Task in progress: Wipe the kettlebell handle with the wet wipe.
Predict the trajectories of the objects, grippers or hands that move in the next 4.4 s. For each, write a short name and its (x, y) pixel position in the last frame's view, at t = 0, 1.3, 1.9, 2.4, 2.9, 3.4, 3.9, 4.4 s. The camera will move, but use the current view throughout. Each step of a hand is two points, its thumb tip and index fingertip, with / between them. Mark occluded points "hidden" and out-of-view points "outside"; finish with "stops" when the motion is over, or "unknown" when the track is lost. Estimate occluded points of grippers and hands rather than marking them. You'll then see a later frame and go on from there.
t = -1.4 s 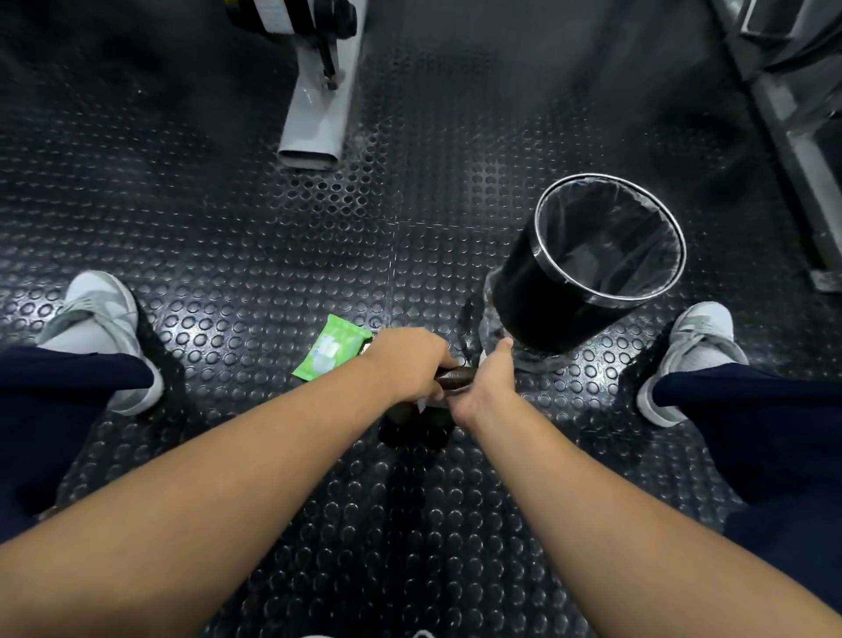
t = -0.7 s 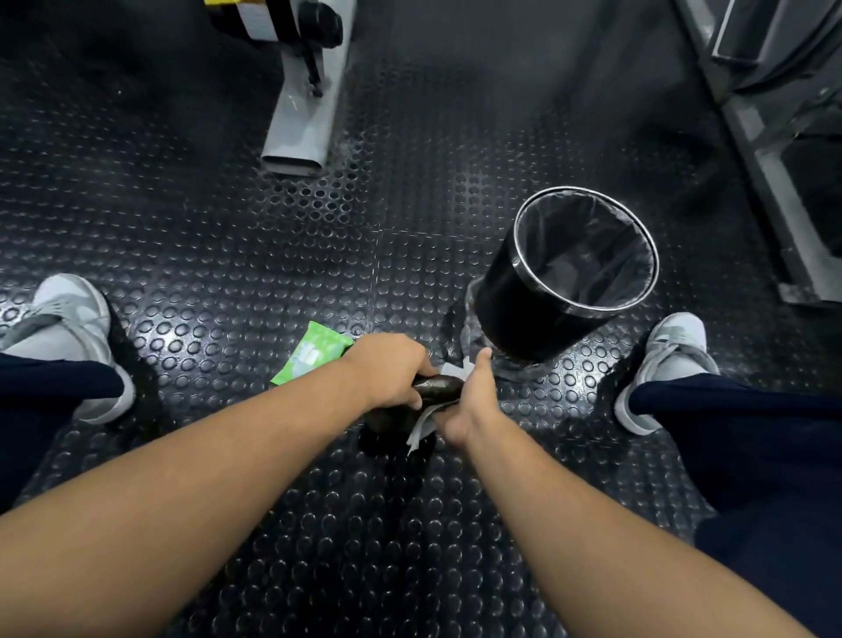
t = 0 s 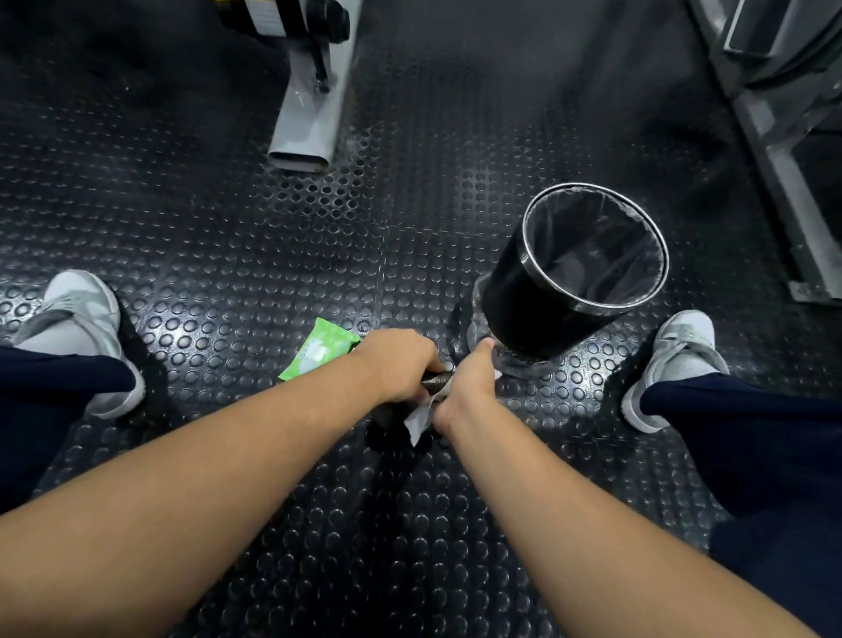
white wet wipe: (426, 412) (445, 400) (437, 404) (434, 404) (428, 411) (472, 454) (453, 415) (419, 425)
left hand: (427, 394)/(442, 373) (433, 396)/(452, 368) (429, 394)/(448, 367) (427, 392)/(451, 367) (425, 395)/(452, 366) (433, 397)/(413, 404) (417, 419)/(422, 422) (413, 421)/(411, 416)
right hand: (478, 328)/(440, 366) (487, 337)/(432, 363) (487, 329)/(435, 365) (482, 326)/(437, 364) (473, 338)/(426, 366) (480, 424)/(484, 429) (460, 389)/(473, 399) (465, 359)/(470, 383)

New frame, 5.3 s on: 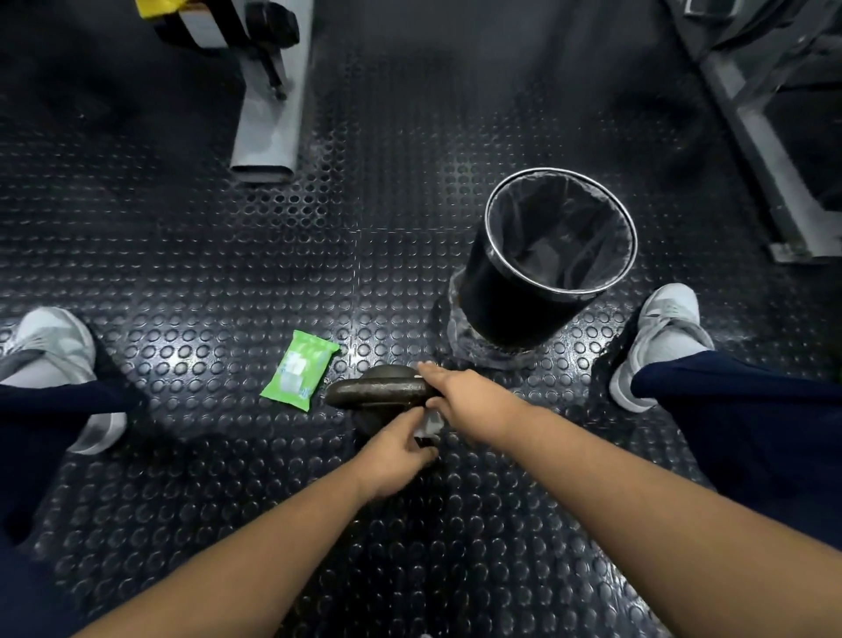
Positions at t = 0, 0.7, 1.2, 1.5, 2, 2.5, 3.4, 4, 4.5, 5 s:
white wet wipe: (430, 424) (430, 421) (432, 422) (423, 407) (423, 413) (430, 420) (425, 423) (422, 420) (429, 423) (416, 462)
left hand: (435, 452)/(440, 424) (429, 464)/(421, 422) (431, 467)/(424, 414) (444, 458)/(433, 416) (453, 460)/(450, 429) (455, 459)/(440, 430) (434, 442)/(426, 424) (422, 455)/(419, 426) (435, 455)/(431, 422) (426, 444)/(412, 458)
right hand: (436, 397)/(425, 358) (432, 397)/(422, 359) (431, 395)/(422, 357) (433, 398)/(421, 364) (435, 401)/(423, 367) (433, 400)/(422, 362) (434, 399)/(423, 361) (434, 396)/(418, 360) (431, 399)/(419, 363) (430, 404)/(445, 376)

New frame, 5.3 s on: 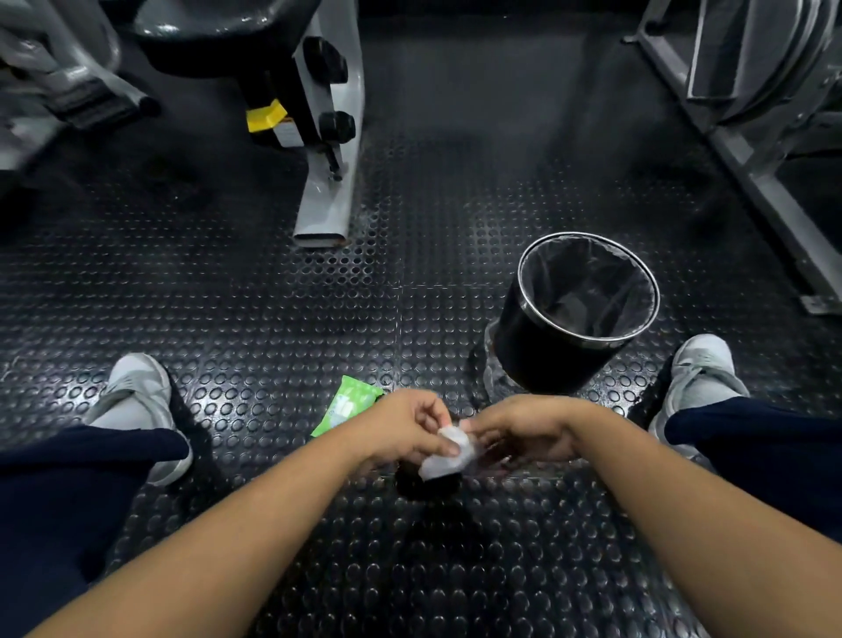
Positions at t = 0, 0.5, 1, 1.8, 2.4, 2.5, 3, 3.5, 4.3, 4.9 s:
white wet wipe: (450, 453) (439, 421) (455, 419) (431, 431) (414, 425) (404, 420) (412, 429) (433, 424) (411, 427) (420, 428)
left hand: (452, 458)/(445, 434) (433, 405)/(426, 406) (408, 415)/(410, 410) (392, 426)/(394, 430) (389, 435)/(398, 424) (373, 438)/(382, 436) (384, 431)/(386, 428) (394, 436)/(398, 418) (379, 434)/(381, 433) (391, 431)/(389, 423)
right hand: (461, 433)/(464, 449) (450, 427)/(459, 425) (462, 397)/(474, 402) (472, 439)/(445, 403) (394, 478)/(426, 404) (370, 490)/(402, 412) (390, 481)/(427, 409) (411, 469)/(454, 403) (377, 498)/(410, 423) (403, 497)/(433, 420)

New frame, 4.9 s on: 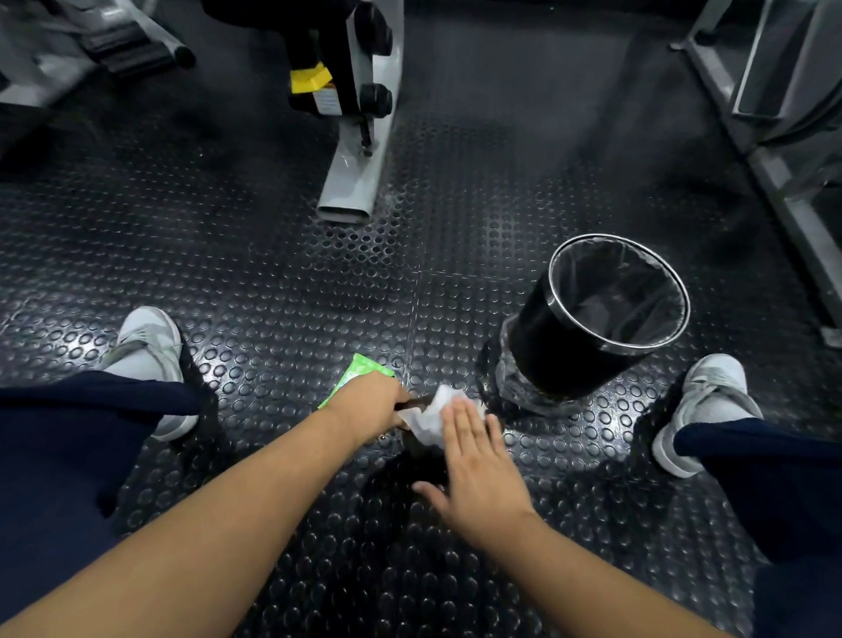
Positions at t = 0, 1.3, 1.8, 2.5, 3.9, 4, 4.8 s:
white wet wipe: (437, 413) (448, 407) (445, 410) (441, 411) (445, 415) (439, 417) (454, 406)
left hand: (406, 412)/(403, 404) (402, 418)/(391, 415) (402, 418)/(391, 416) (404, 416)/(392, 419) (411, 421)/(407, 409) (408, 421)/(402, 414) (406, 418)/(395, 417)
right hand: (414, 478)/(451, 406) (393, 482)/(427, 410) (404, 488)/(435, 412) (419, 462)/(436, 399) (471, 427)/(460, 407) (475, 429)/(448, 404) (406, 468)/(436, 406)

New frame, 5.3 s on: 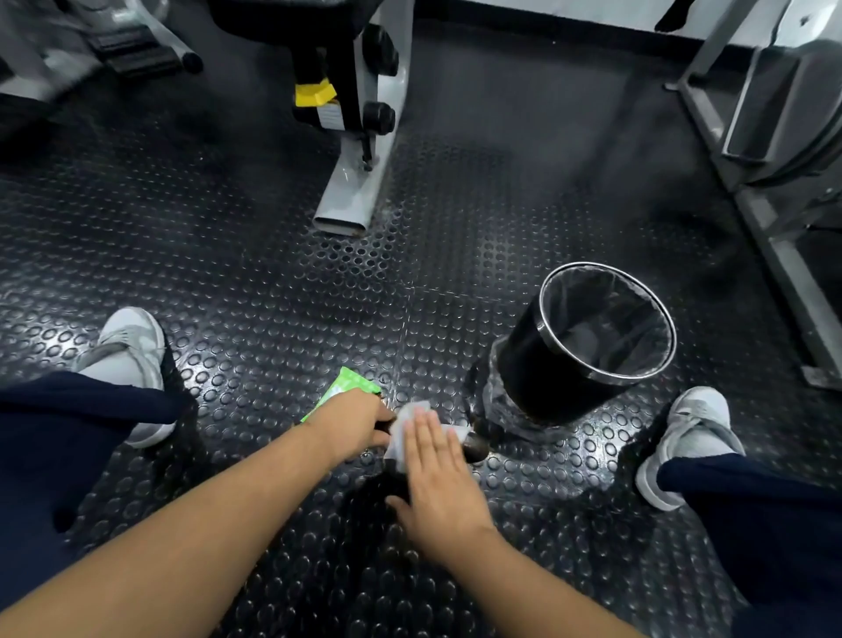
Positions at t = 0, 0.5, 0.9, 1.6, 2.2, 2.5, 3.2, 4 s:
white wet wipe: (418, 431) (420, 432) (411, 437) (423, 434) (420, 430) (424, 431) (393, 440) (405, 443)
right hand: (389, 490)/(414, 421) (373, 488)/(409, 420) (388, 477)/(429, 408) (396, 471)/(447, 410) (348, 488)/(396, 413) (395, 494)/(435, 425) (356, 475)/(405, 404) (426, 445)/(413, 413)

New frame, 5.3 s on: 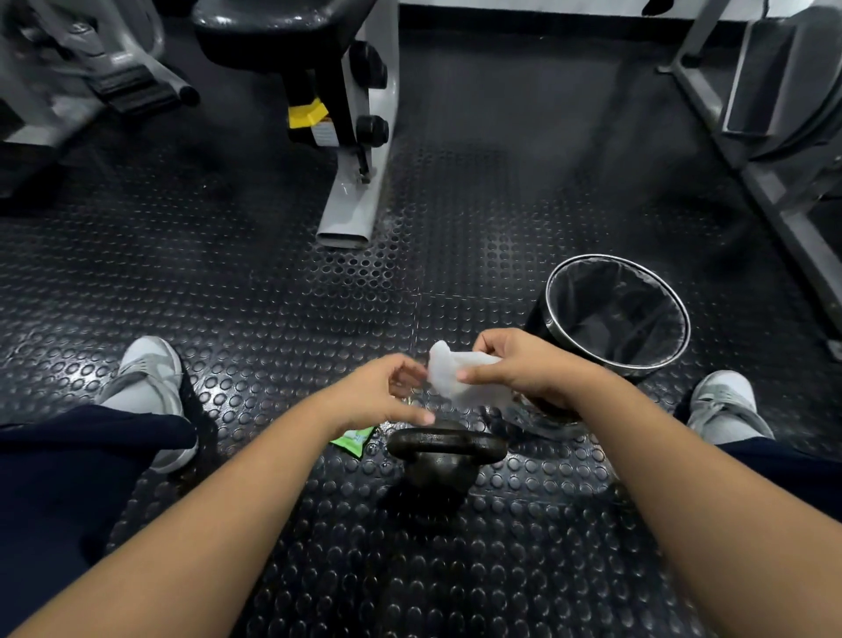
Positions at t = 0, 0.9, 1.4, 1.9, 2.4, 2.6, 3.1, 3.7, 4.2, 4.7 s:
white wet wipe: (460, 375) hidden hidden hidden (443, 444) (441, 444) (434, 445) (427, 446) (437, 444) hidden
left hand: (433, 421)/(428, 376) (408, 447)/(403, 436) (403, 446)/(407, 443) (400, 448)/(396, 451) (404, 454)/(396, 451) (399, 453)/(394, 455) (401, 448)/(394, 447) (403, 448)/(398, 446) stops
right hand: (454, 380)/(478, 369) (423, 405)/(454, 436) (412, 405)/(442, 436) (410, 405)/(432, 445) (418, 396)/(449, 416) (406, 401)/(442, 423) (412, 404)/(441, 434) (400, 400)/(426, 410) (418, 405)/(445, 411) (432, 410)/(456, 418)

